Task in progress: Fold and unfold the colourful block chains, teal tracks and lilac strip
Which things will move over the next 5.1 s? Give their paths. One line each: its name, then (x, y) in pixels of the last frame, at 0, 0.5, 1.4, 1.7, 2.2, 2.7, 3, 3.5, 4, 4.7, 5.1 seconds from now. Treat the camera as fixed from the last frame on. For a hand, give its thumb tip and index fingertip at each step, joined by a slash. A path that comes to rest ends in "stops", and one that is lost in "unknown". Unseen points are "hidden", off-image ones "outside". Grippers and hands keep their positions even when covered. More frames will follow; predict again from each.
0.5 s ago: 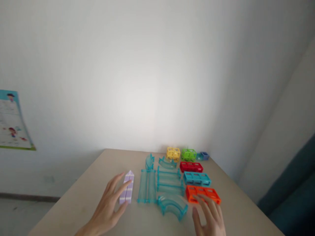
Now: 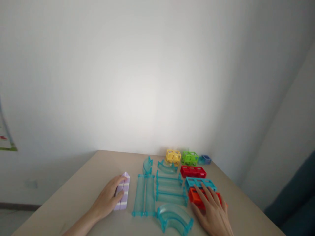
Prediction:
lilac folding strip: (123, 191) (123, 191) (127, 184) (127, 184) (128, 182) (134, 173) (136, 170) stops
straight teal track: (139, 195) (139, 195) (139, 195) (139, 195) (139, 195) (141, 182) (142, 177) (141, 171) stops
straight teal track: (150, 195) (150, 195) (150, 195) (150, 195) (150, 195) (150, 183) (151, 178) (149, 172) stops
straight teal track: (169, 182) (169, 182) (169, 182) (169, 182) (169, 182) (166, 167) stops
straight teal track: (171, 195) (171, 195) (171, 195) (171, 195) (171, 195) (166, 174) stops
curved teal track: (175, 217) (175, 217) (175, 217) (175, 217) (170, 213) (167, 186) (165, 181) stops
curved teal track: (148, 166) (148, 166) (148, 166) (148, 166) (148, 166) (148, 160) (148, 157) stops
curved teal track: (167, 168) (167, 168) (167, 168) (167, 168) (167, 168) (166, 162) (166, 160) stops
yellow cube block: (170, 154) (170, 154) (170, 154) (170, 154) (170, 154) (170, 154) (170, 152) (169, 152) (171, 151) (183, 169) (196, 189)
yellow cube block: (170, 160) (170, 160) (170, 160) (170, 160) (170, 160) (170, 160) (169, 157) (168, 157) (170, 157) (181, 177) (194, 199)
yellow cube block: (177, 155) (177, 155) (177, 155) (177, 155) (177, 155) (177, 155) (176, 154) (176, 154) (176, 153) (191, 173) (207, 195)
blue cube block: (191, 184) (188, 180) (186, 173) (186, 173) (186, 173) (186, 173) (186, 173) (187, 174) (187, 174) (199, 201) (212, 232)
blue cube block: (201, 184) (197, 180) hidden hidden (194, 173) (194, 173) (194, 173) (194, 173) (193, 174) (209, 203) outside
red cube block: (186, 172) (186, 172) (186, 172) (186, 172) (186, 172) (186, 172) (186, 172) (185, 169) (185, 167) (197, 190) (209, 214)
orange cube block: (195, 197) (192, 190) (190, 184) (190, 184) (190, 184) (190, 184) (190, 184) (190, 184) (190, 184) hidden hidden
green cube block: (194, 157) (194, 157) (191, 154) (189, 154) (187, 154) (187, 154) (188, 156) (189, 156) (201, 168) (222, 188) (241, 206)
red block chain: (197, 172) (197, 172) (197, 172) (197, 172) (197, 172) (197, 172) (197, 172) (197, 172) (191, 168) (206, 193) (222, 222)
orange block chain: (216, 199) (207, 190) (198, 181) (198, 181) (198, 181) (198, 181) (198, 181) (198, 181) (196, 183) hidden hidden
left hand: (121, 191)/(126, 180) (122, 188)/(127, 179) (126, 181)/(129, 173) (126, 181)/(129, 172) (132, 208)/(138, 179) (139, 203)/(147, 182) (139, 196)/(147, 177) (140, 182)/(144, 168) (137, 176)/(142, 169) (136, 176)/(139, 169) (133, 171)/(135, 166)
right hand: (195, 202)/(195, 187) (191, 194)/(192, 180) (187, 159)/(184, 155) (182, 157)/(180, 153) (172, 219)/(166, 195) (168, 188)/(164, 177) (167, 181)/(163, 171) (178, 166)/(177, 159) (175, 152)/(176, 149) unknown

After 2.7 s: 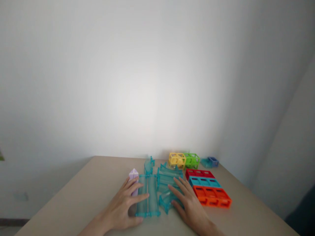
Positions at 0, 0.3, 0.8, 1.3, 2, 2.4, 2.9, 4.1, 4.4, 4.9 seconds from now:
lilac folding strip: (133, 182) (135, 178) (134, 180) (134, 178) (134, 178) (135, 177) stops
straight teal track: (142, 195) (143, 189) (141, 181) stops
straight teal track: (153, 195) (153, 189) (150, 182) stops
curved teal track: (172, 198) (170, 192) stops
yellow cube block: (173, 158) (173, 155) (173, 156) (174, 154) (190, 176) (209, 203) (165, 210) (121, 196) (120, 196) (117, 197)
yellow cube block: (173, 163) (173, 161) (172, 162) (173, 160) (188, 185) (207, 215) (163, 228) (119, 212) (118, 211) (116, 208)
yellow cube block: (181, 159) (181, 157) (180, 158) (181, 156) (200, 180) (223, 209) (179, 213) (133, 197) (133, 197) hidden
blue cube block: (195, 182) (195, 182) (195, 181) (194, 180) (212, 216) outside outside outside outside outside
blue cube block: (204, 183) (204, 183) (204, 183) (202, 182) (228, 221) outside hidden outside (140, 235) hidden
red cube block: (191, 174) (191, 174) (191, 173) (191, 172) (207, 200) (225, 232) outside (130, 224) (130, 223) hidden
green cube block: (195, 159) (196, 161) (196, 160) (212, 174) (241, 201) (269, 225) (216, 224) (159, 196) stops
green block chain: (190, 161) (189, 161) (189, 160) (188, 165) hidden hidden hidden (147, 198) (146, 198) (151, 196)
red block chain: (204, 174) (204, 174) (204, 174) (198, 172) (219, 205) outside hidden (150, 224) (148, 223) (160, 222)
orange block chain: (218, 197) (218, 197) (218, 197) (210, 196) hidden hidden hidden hidden hidden hidden
left hand: (140, 223)/(149, 195) (140, 212)/(149, 188) (140, 195)/(145, 177) (137, 189)/(142, 178) (135, 187)/(139, 178) (131, 182)/(134, 175) (127, 179)/(130, 173) (124, 198)/(125, 189) (125, 196)/(124, 192) (122, 199)/(125, 191)
right hand: (175, 201)/(169, 187) (172, 191)/(167, 179) (184, 172)/(182, 164) (179, 155)/(179, 151) unknown

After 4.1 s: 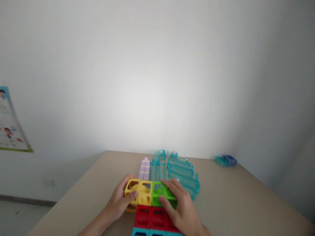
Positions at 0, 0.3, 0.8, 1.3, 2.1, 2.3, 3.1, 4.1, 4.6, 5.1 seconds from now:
yellow cube block: (133, 189) (132, 190) (127, 191) (126, 188) (121, 174) (112, 171) (107, 172) stops
blue cube block: (141, 233) (140, 234) (136, 235) (136, 235) (136, 235) (136, 235) outside (121, 234) (112, 190) (117, 171)
blue cube block: (158, 234) (156, 233) hidden hidden hidden hidden outside stops
red cube block: (143, 217) (143, 216) hidden hidden (135, 221) stops
red block chain: (163, 220) (161, 219) (172, 219) stops
left hand: (136, 191)/(137, 183) (137, 190)/(136, 186) (135, 193)/(137, 185) (134, 185)/(134, 184) (122, 171)/(124, 168) (118, 167)/(114, 166) outside outside (116, 194)/(111, 194) (117, 175)/(118, 169)
right hand: (164, 196)/(161, 182) (162, 198)/(160, 183) (130, 212)/(133, 184) (136, 203)/(134, 183) (136, 200)/(136, 182) (136, 199)/(136, 182) (139, 201)/(136, 183) (136, 205)/(135, 193) stops

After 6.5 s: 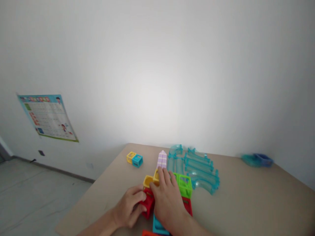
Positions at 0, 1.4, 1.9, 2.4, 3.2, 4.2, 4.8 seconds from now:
yellow cube block: (131, 157) (131, 157) (131, 157) (124, 157) (122, 159) (125, 156) (125, 156)
yellow cube block: (149, 183) (147, 182) (151, 159) (149, 159) (147, 163) stops
blue cube block: (138, 161) (138, 161) (138, 161) (132, 157) stops
red cube block: (147, 203) (143, 159) (141, 157) (139, 155) (141, 162) (138, 161) (138, 161)
orange cube block: (149, 234) hidden hidden hidden hidden (140, 222) (132, 217)
left hand: (145, 207)/(143, 206) (149, 184)/(148, 186) (155, 159)/(153, 160) (148, 162)/(152, 158) (148, 165)/(147, 153) outside outside/(142, 219)

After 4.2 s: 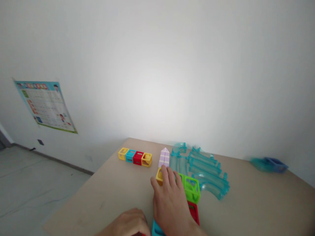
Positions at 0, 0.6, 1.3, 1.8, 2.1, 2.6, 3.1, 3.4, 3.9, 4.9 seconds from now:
yellow cube block: (160, 176) (160, 176) (160, 176) (160, 174) (158, 174) (128, 162) (127, 165) (130, 161) stops
blue cube block: (157, 229) (157, 229) (157, 229) (157, 229) (157, 229) (157, 229) (157, 229) (157, 229) (157, 229) (142, 180)
orange cube block: (140, 234) (132, 231) (120, 160) stops
left hand: outside outside/(141, 224) (121, 162)/(118, 155) (159, 182)/(165, 175) (158, 179)/(160, 179) (128, 156)/(126, 160) (133, 156)/(127, 159) (136, 160)/(133, 152) (135, 161)/(133, 153) (145, 190)/(138, 183)
right hand: (154, 195)/(152, 180) (154, 192)/(153, 180) (154, 193)/(153, 179) (152, 189)/(162, 168) (154, 188)/(161, 169) (155, 187)/(161, 177) (155, 188)/(160, 177) (155, 188)/(160, 178) (156, 188)/(160, 177) (161, 190)/(160, 183)

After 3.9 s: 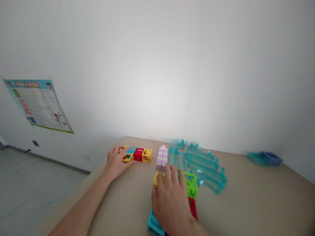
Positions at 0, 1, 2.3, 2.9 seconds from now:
blue cube block: (156, 222) (140, 177) (138, 161) hidden
green cube block: (190, 183) (190, 183) (172, 157) (149, 158)
left hand: (134, 160)/(131, 152) (144, 188)/(136, 182) (168, 152)/(170, 151) (152, 158)/(150, 151)
right hand: (155, 186)/(158, 174) (160, 188)/(158, 180) (154, 187)/(154, 175) (155, 192)/(156, 176)

